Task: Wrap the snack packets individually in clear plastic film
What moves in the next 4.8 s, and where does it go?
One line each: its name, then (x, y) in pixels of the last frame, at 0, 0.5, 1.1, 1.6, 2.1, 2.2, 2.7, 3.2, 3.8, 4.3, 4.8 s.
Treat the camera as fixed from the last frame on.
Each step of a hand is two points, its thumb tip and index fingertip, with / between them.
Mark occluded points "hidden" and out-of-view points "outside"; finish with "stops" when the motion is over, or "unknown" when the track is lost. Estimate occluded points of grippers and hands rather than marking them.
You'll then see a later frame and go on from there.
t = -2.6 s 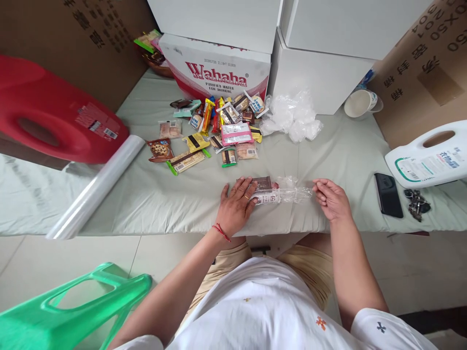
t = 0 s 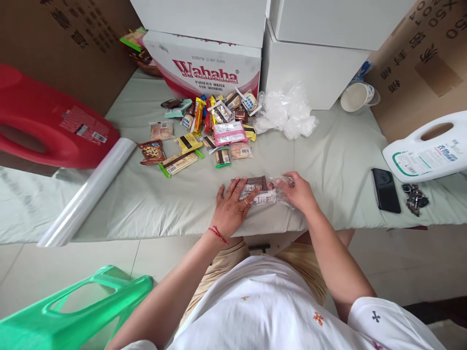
red and brown snack packet in clear film: (259, 191) (258, 192) (248, 188) (250, 190) (255, 190) (258, 190) (252, 192) (258, 191) (257, 191) (256, 191) (251, 189)
left hand: (250, 202)/(259, 189) (250, 204)/(260, 193) (244, 202)/(243, 179) (247, 203)/(246, 180) (250, 203)/(257, 189) (250, 202)/(257, 191) (250, 203)/(257, 192) (240, 216)/(243, 179) (245, 194)/(255, 183) (249, 196)/(257, 182) (254, 193)/(251, 174)
right hand: (279, 179)/(283, 181) (273, 173)/(277, 181) (237, 193)/(252, 173) (237, 177)/(243, 162) (261, 182)/(256, 164) (277, 176)/(276, 160) (256, 178)/(251, 178) (238, 208)/(240, 184) (254, 201)/(242, 190) (271, 187)/(263, 180) (252, 203)/(245, 182)

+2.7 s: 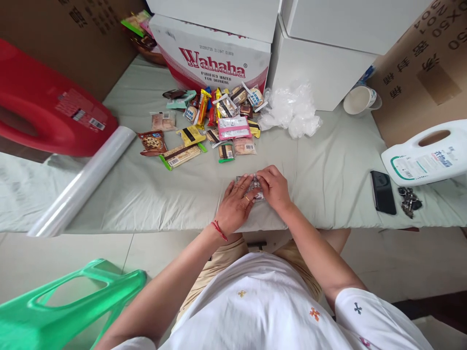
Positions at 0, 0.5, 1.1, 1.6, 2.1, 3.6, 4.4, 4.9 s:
red and brown snack packet in clear film: (255, 188) (262, 187) (262, 187) (260, 187) (254, 185) (264, 196) (272, 206) (281, 195)
left hand: (253, 199)/(260, 188) (242, 211)/(247, 174) (249, 190)/(259, 179) (252, 192)/(260, 179) (257, 189)/(254, 170) (264, 177)/(271, 178) (275, 200)/(278, 175) (292, 182)/(289, 176)
right hand: (260, 174)/(254, 174) (240, 204)/(243, 179) (257, 197)/(245, 186) (275, 184)/(268, 176) (254, 200)/(248, 178) (269, 205)/(262, 200) (277, 216)/(265, 211) (283, 205)/(281, 197)

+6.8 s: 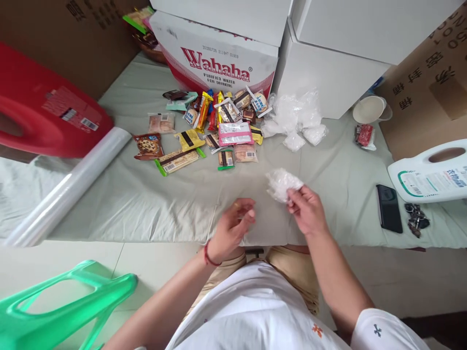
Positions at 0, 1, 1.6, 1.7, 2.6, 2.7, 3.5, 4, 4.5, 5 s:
sheet of clear plastic film: (284, 185) (276, 208) (277, 211) (280, 211) (266, 224) (266, 218) (268, 214) (274, 221) (283, 254) (281, 228)
left hand: (254, 210)/(254, 206) (274, 216)/(269, 219) (253, 221)/(249, 219) (259, 224)/(253, 223) (271, 217)/(262, 225) (265, 211)/(257, 219) (253, 216)/(246, 216) (236, 210)/(231, 213) (246, 256)/(245, 257) (231, 223)/(225, 228)
right hand: (288, 190)/(288, 193) (283, 216)/(284, 216) (305, 213)/(304, 214) (309, 212)/(307, 212) (274, 225)/(262, 226) (279, 224)/(269, 225) (290, 205)/(285, 200) (315, 224)/(311, 226) (330, 227)/(312, 196) (299, 212)/(295, 218)

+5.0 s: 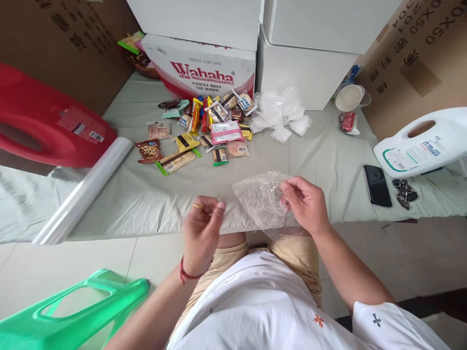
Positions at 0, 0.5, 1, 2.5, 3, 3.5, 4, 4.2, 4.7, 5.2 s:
pink and white snack packet: (226, 132) (226, 132) (226, 132) (224, 134) (251, 167) (252, 187) stops
sheet of clear plastic film: (269, 202) (269, 207) (254, 189) (258, 198) (258, 198) (258, 198) (258, 198) (262, 195) (259, 195) (258, 199)
left hand: (224, 201)/(221, 208) (245, 204)/(246, 211) (215, 169)/(209, 170) (240, 200)/(234, 175) (238, 199)/(233, 175) (230, 201)/(224, 174) (228, 226)/(233, 196) (240, 226)/(249, 210) (239, 191)/(225, 176) (220, 222)/(228, 227)
right hand: (282, 186)/(281, 194) (301, 193)/(296, 197) (283, 153)/(286, 159) (227, 146)/(218, 126) (248, 178)/(239, 154) (258, 220)/(253, 191) (282, 208)/(274, 208) (281, 201)/(274, 200) (274, 219)/(271, 218) (266, 196)/(263, 195)

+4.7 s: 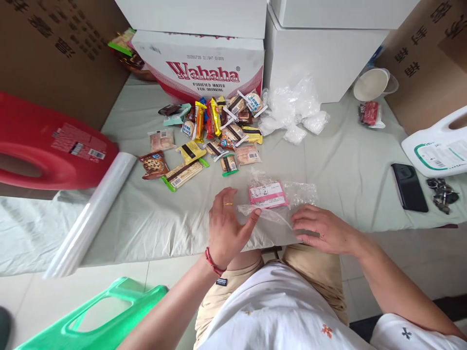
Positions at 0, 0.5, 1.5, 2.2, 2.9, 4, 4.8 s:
pink and white snack packet: (267, 195) (267, 195) (268, 195) (271, 194) (278, 200) (279, 204) (276, 197)
sheet of clear plastic film: (276, 206) (275, 210) (280, 200) (283, 200) (278, 206) (287, 207) (267, 194)
left hand: (256, 208)/(238, 190) (236, 243)/(246, 249) (236, 205)/(238, 209) (249, 208)/(250, 211) (228, 218)/(227, 224) (269, 211)/(264, 197) (234, 197)/(230, 182)
right hand: (298, 238)/(292, 235) (287, 211)/(281, 209) (287, 199)/(274, 196) (277, 206)/(266, 185) (284, 215)/(280, 195) (287, 258)/(286, 228) (300, 193)/(295, 197)

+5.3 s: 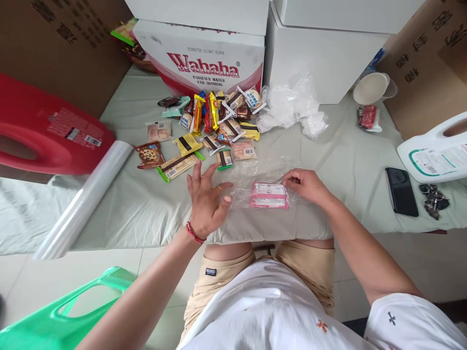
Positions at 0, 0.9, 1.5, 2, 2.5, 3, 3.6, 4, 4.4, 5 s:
sheet of clear plastic film: (261, 187) (266, 187) (267, 186) (257, 192) (259, 195) (276, 196) (279, 201) (265, 196) stops
left hand: (233, 192)/(234, 188) (260, 198)/(269, 195) (256, 195)/(264, 185) (226, 194)/(230, 190) (226, 194)/(220, 193) (270, 195)/(274, 201) (269, 214)/(277, 203) (268, 216)/(277, 205) (247, 224)/(256, 234) (257, 218)/(266, 190)
right hand: (283, 181)/(282, 184) (297, 183)/(297, 187) (272, 166)/(275, 166) (272, 212)/(262, 208) (269, 219)/(264, 213) (273, 231)/(270, 224) (297, 196)/(299, 200) (272, 192)/(274, 196) (256, 214)/(258, 194) (276, 222)/(267, 212)

